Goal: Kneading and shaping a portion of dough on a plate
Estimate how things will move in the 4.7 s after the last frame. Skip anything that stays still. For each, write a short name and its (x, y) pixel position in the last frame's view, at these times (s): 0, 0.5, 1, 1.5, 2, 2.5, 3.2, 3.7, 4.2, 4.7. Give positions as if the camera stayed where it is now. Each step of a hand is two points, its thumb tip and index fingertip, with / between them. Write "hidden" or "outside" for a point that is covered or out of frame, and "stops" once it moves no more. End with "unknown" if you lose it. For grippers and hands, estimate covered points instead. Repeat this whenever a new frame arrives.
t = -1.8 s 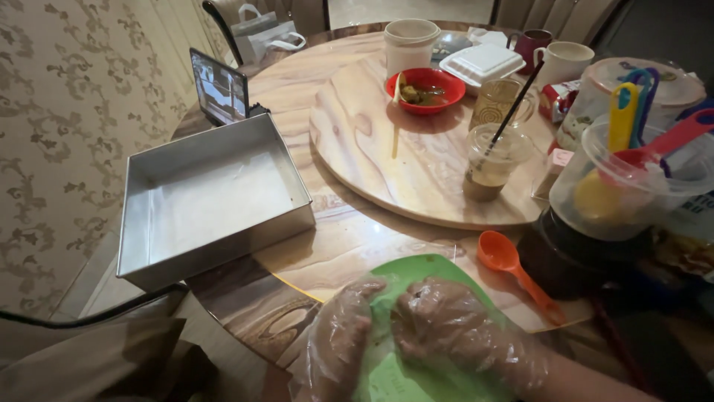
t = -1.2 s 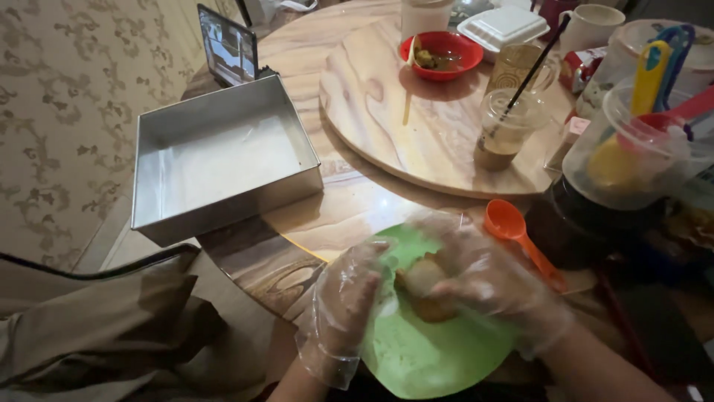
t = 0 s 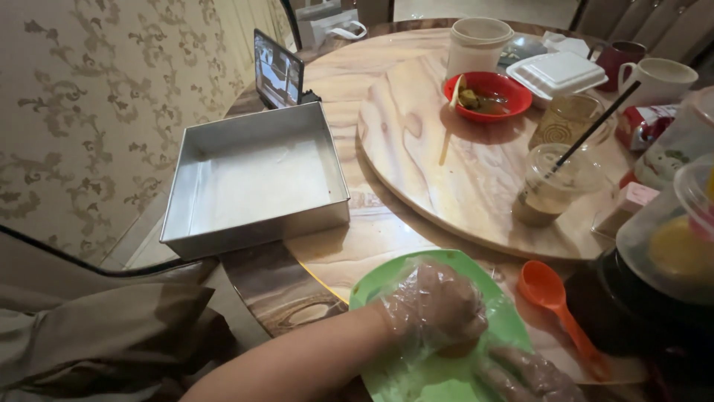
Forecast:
golden-brown dough: (455, 335) (451, 328) (440, 271) (459, 307) (456, 333) (452, 321) (445, 315) (448, 317) (444, 298) (433, 313)
left hand: (483, 315)/(449, 317) (471, 286)/(453, 302) (437, 221)/(437, 262) (447, 293)/(430, 277) (489, 320)/(480, 310) (488, 313)/(459, 314) (444, 224)/(466, 256) (458, 342)/(446, 307) (426, 297)/(426, 293) (421, 349)/(419, 321)
right hand: (516, 378)/(494, 352) outside/(480, 368) outside/(482, 371) outside/(484, 371) outside/(487, 368) outside/(479, 365) outside/(480, 363) outside/(481, 367) outside/(559, 389) (461, 388)/(455, 327)

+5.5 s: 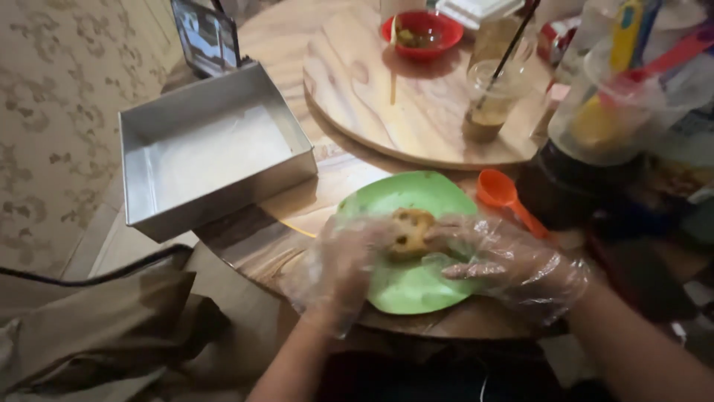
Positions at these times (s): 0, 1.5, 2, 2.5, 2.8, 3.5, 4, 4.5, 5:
golden-brown dough: (408, 233) (413, 230) (413, 230) (413, 230) (424, 232) (422, 218) (404, 236) (386, 236) (391, 232)
left hand: (388, 229)/(373, 222) (545, 373)/(558, 326) (515, 270)/(546, 248) (525, 323)/(525, 328) (470, 246)/(428, 208) (454, 215)/(437, 230) (279, 204)/(328, 169) (293, 205)/(340, 182) (313, 200)/(352, 192)
right hand: (442, 269)/(421, 233) (576, 230)/(517, 168) (559, 207)/(502, 157) (604, 196)/(554, 136) (600, 203)/(581, 152) (573, 193)/(544, 150) (403, 234)/(378, 200) (373, 261)/(372, 239) (367, 245)/(380, 230)

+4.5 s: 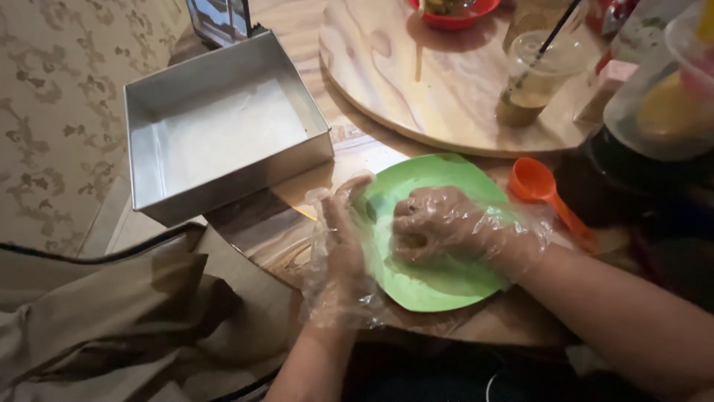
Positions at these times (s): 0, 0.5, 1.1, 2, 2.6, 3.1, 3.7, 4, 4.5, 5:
golden-brown dough: (415, 233) (421, 229) (448, 223) (447, 219) (439, 220) (428, 230) (448, 215) (448, 215) (455, 209) (457, 207)
green plastic plate: (435, 232) (441, 235) (447, 221) stops
left hand: (320, 198)/(367, 174) (341, 194)/(381, 186) (478, 245)/(471, 209) (431, 176)/(456, 172) (271, 202)/(343, 171) (303, 187)/(365, 170) (492, 222)/(465, 193) (484, 218)/(459, 207) (470, 210)/(455, 222) (468, 203)/(449, 220)
right hand: (399, 258)/(399, 235) (395, 242)/(408, 227) (563, 131)/(504, 81) (527, 126)/(478, 100) (401, 229)/(427, 224) (404, 203)/(440, 190) (547, 112)/(495, 108) (511, 122)/(478, 120) (502, 109)/(471, 122) (483, 153)/(469, 126)

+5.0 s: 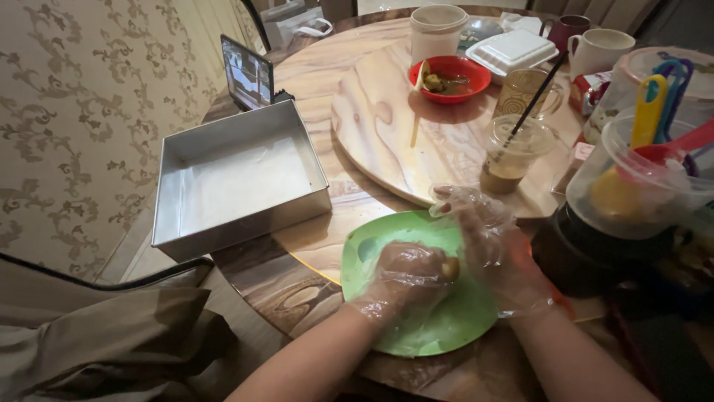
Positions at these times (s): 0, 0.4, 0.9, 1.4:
left hand: (450, 265)/(431, 280) (457, 263)/(437, 265) (456, 271)/(449, 274) (463, 261)/(443, 275)
right hand: (452, 224)/(440, 198) (455, 201)/(457, 195) (492, 204)/(472, 193) unknown

